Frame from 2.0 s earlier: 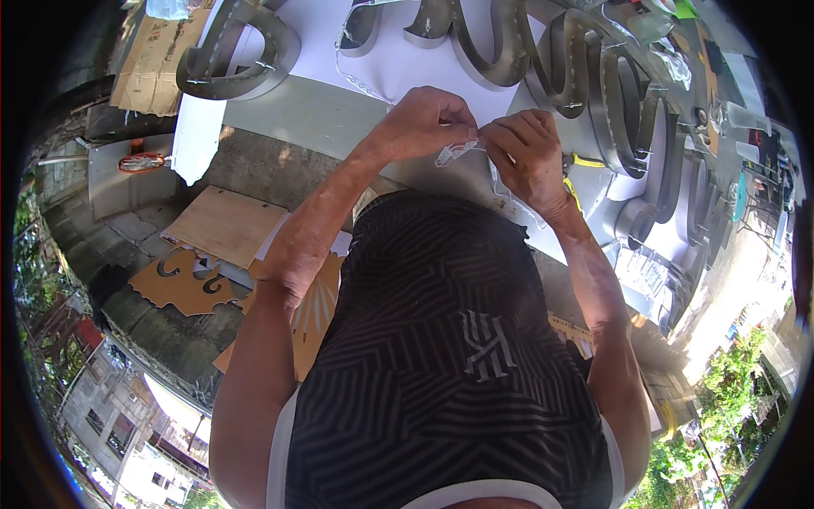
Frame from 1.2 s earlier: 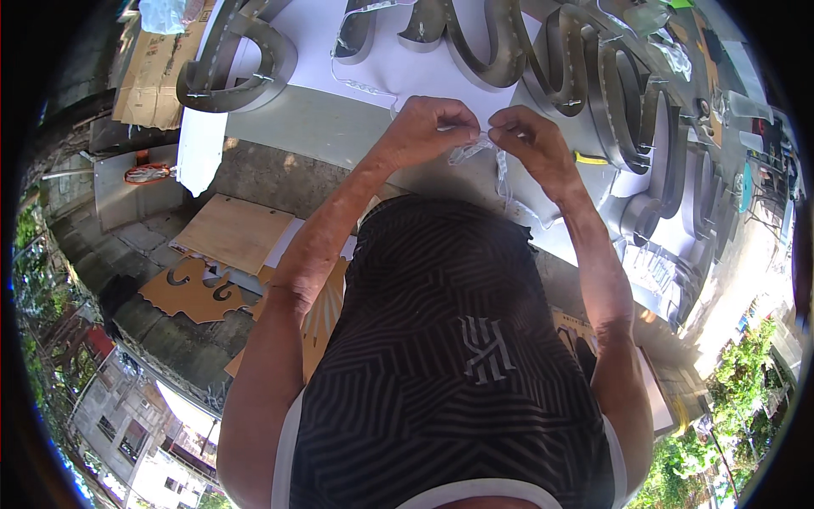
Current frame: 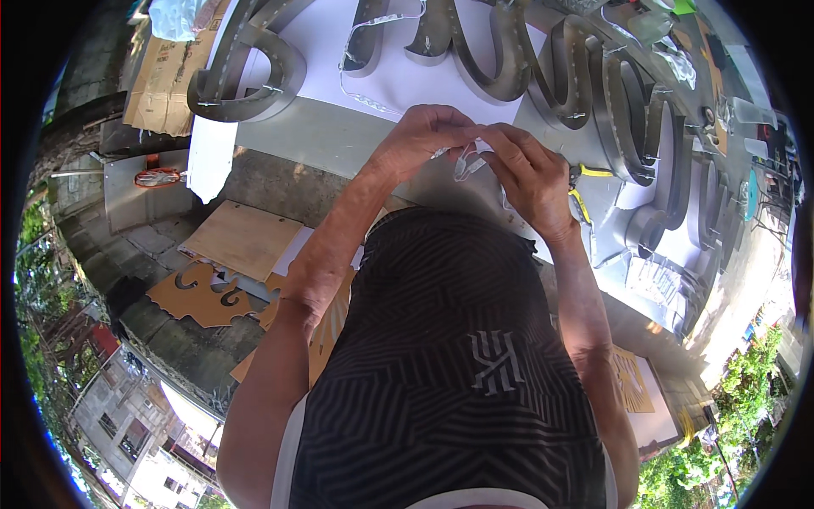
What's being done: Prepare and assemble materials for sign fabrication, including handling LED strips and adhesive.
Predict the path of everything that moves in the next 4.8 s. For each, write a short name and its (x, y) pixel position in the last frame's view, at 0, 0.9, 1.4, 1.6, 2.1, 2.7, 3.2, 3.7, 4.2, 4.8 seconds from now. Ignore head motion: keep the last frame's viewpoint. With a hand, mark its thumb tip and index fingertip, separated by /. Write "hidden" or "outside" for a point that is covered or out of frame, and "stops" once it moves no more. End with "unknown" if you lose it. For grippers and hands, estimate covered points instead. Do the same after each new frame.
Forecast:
left hand: (474, 131)/(477, 133) (476, 146)/(479, 138) (470, 151)/(474, 147) (471, 153)/(476, 146) (468, 156)/(475, 151) (465, 151)/(470, 150) (466, 153)/(472, 149) (469, 153)/(473, 149) (466, 164)/(473, 157) (463, 144)/(469, 133)
right hand: (496, 155)/(488, 133) (492, 144)/(491, 148) (491, 154)/(489, 144) (489, 165)/(489, 154) (491, 160)/(491, 153) (489, 161)/(491, 153) (488, 167)/(494, 155) (491, 165)/(488, 156) (481, 151)/(477, 138) (488, 150)/(484, 134)

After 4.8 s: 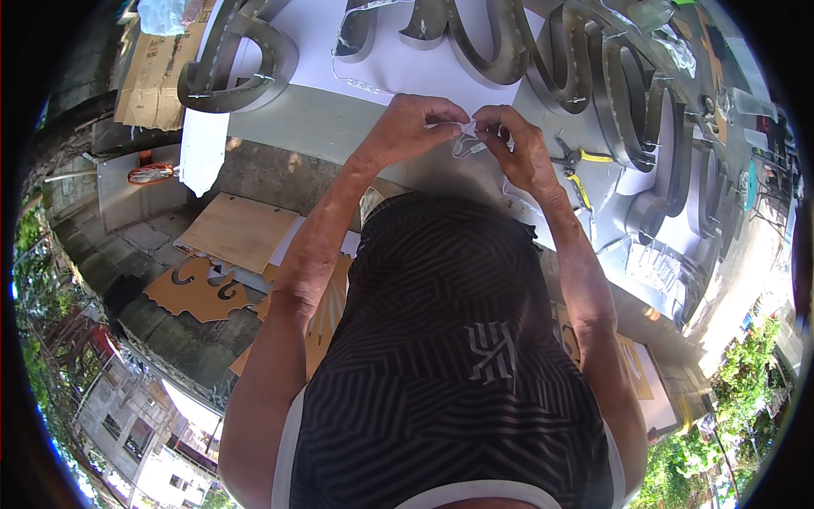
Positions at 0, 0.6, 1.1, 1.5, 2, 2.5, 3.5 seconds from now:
left hand: (461, 129)/(466, 117) (455, 123)/(463, 119) (461, 137)/(464, 133) (460, 138)/(461, 136) (462, 131)/(462, 132) (466, 138)/(465, 142) (469, 136)/(467, 135)
right hand: (486, 134)/(483, 118) (488, 124)/(484, 111) (488, 132)/(478, 127) (479, 156)/(474, 146) (478, 146)/(478, 135) (477, 149)/(477, 125) (488, 139)/(486, 120)

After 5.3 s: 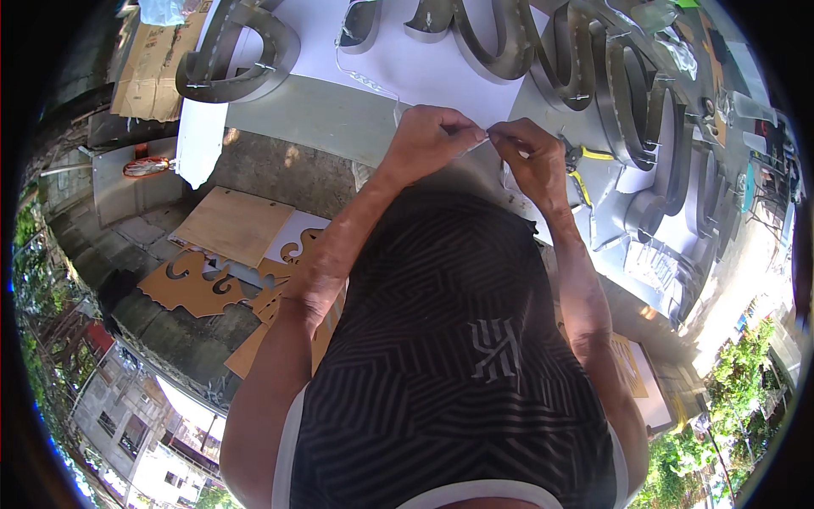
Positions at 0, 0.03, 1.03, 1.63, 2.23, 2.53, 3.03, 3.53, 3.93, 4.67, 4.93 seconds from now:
left hand: (475, 130)/(473, 125) (474, 131)/(474, 127) (481, 121)/(481, 127) (486, 128)/(488, 138) (477, 127)/(478, 132) (473, 127)/(475, 132) (469, 125)/(472, 131) (466, 124)/(468, 129) (462, 121)/(464, 127) (446, 115)/(449, 123) (443, 116)/(447, 123)
right hand: (498, 138)/(495, 128) (499, 139)/(495, 128) (502, 139)/(498, 134) (501, 136)/(498, 133) (490, 134)/(489, 129) (485, 133)/(485, 128) (482, 131)/(482, 127) (478, 132)/(479, 129) (477, 135)/(477, 127) outside/(703, 508) unknown

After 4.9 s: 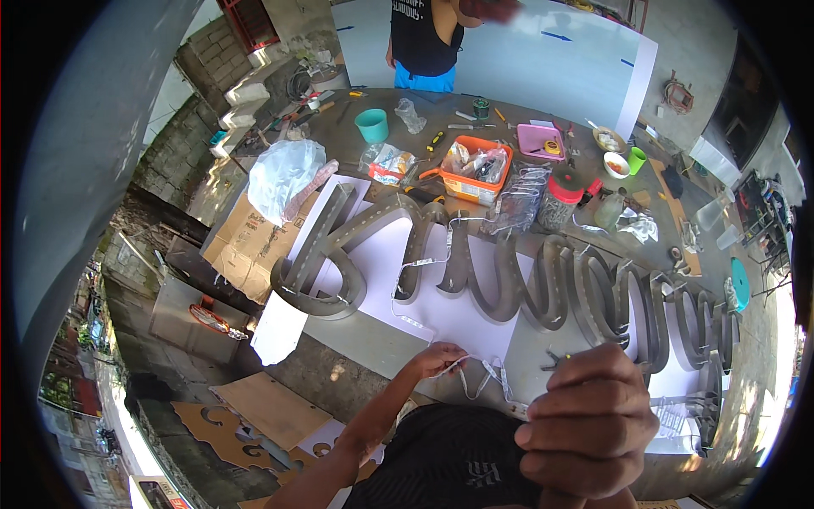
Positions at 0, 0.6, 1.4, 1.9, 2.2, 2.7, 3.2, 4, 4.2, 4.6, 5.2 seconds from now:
right hand: outside/(536, 459) outside/(546, 455) (495, 368)/(509, 352) (537, 361)/(538, 369) (532, 415)/(542, 420) (527, 415)/(535, 418) (527, 416)/(534, 414) (527, 415)/(536, 417) (527, 415)/(535, 414) (528, 415)/(535, 414) (531, 403)/(540, 405)

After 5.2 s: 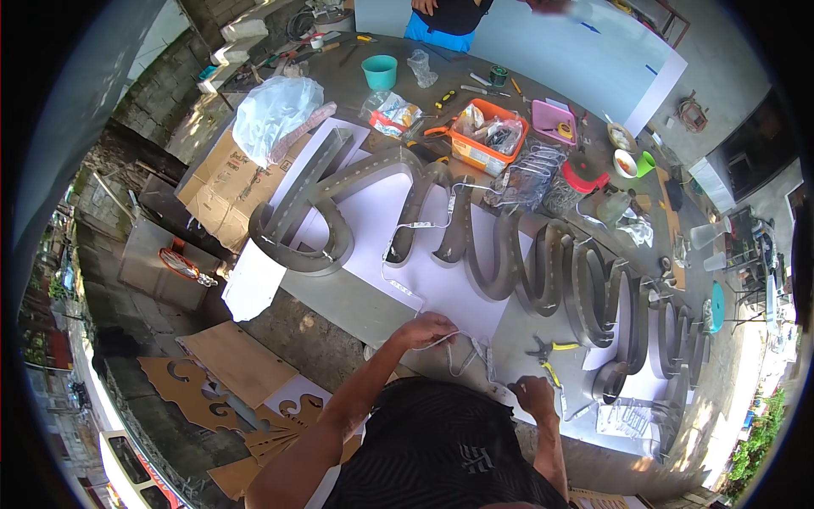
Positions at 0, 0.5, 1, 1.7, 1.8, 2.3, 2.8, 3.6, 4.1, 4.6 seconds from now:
right hand: (510, 384)/(519, 387) (524, 378)/(522, 365) (519, 507)/(527, 457) (510, 492)/(532, 446) (502, 405)/(519, 372) (500, 330)/(502, 329) (494, 337)/(497, 336) (494, 346)/(495, 345) stops

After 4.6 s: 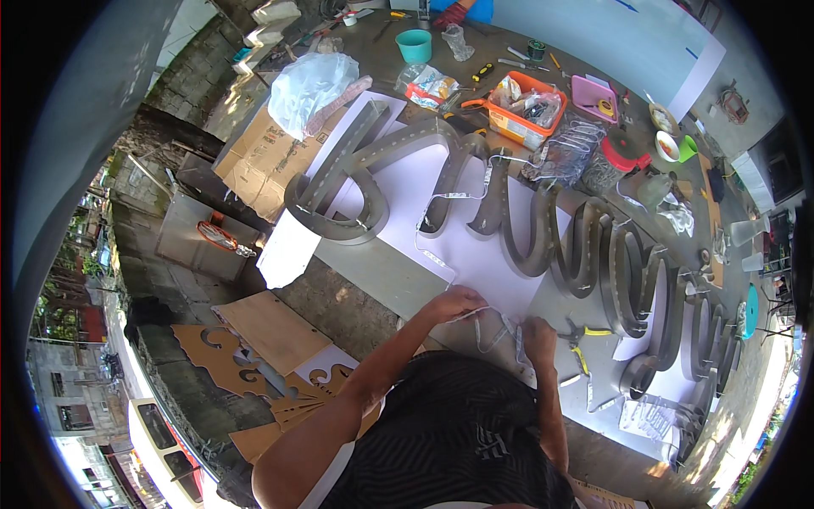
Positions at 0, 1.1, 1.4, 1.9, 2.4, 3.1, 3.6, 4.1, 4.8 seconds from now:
right hand: (526, 324)/(529, 323) (526, 323)/(530, 323) (526, 323)/(530, 324) (526, 323)/(530, 323) (526, 323)/(531, 324) (527, 323)/(531, 324) (527, 324)/(531, 324) (533, 309)/(533, 301) (509, 322)/(507, 310)

